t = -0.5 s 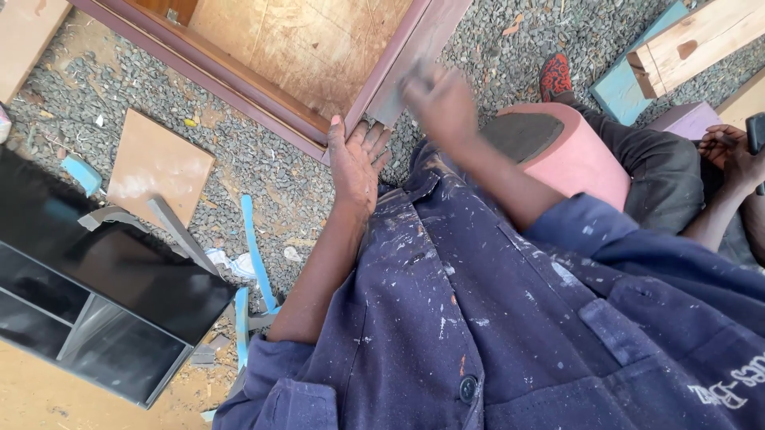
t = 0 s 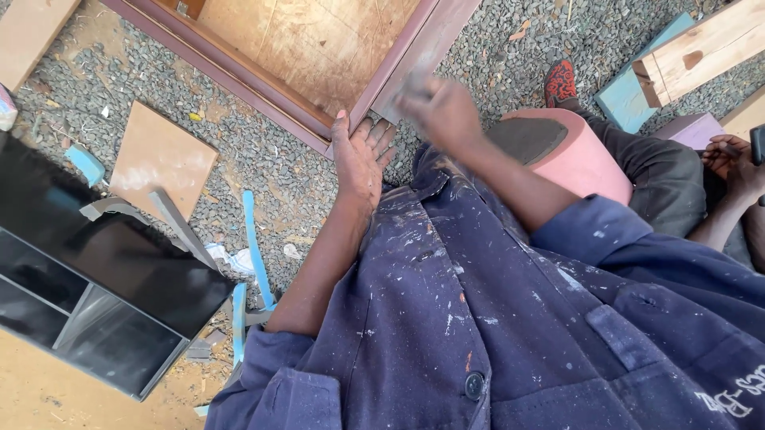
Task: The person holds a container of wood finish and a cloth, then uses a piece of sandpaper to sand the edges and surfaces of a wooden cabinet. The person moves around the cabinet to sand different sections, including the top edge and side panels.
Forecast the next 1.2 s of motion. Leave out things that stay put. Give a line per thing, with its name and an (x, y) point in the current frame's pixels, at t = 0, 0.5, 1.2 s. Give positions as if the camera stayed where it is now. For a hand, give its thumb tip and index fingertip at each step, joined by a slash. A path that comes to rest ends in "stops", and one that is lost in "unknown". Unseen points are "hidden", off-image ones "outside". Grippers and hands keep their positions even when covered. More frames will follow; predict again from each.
gray sandpaper piece: (416, 86) (436, 54) (423, 77)
right hand: (405, 93)/(421, 111) (412, 67)/(437, 85) (413, 73)/(435, 96)

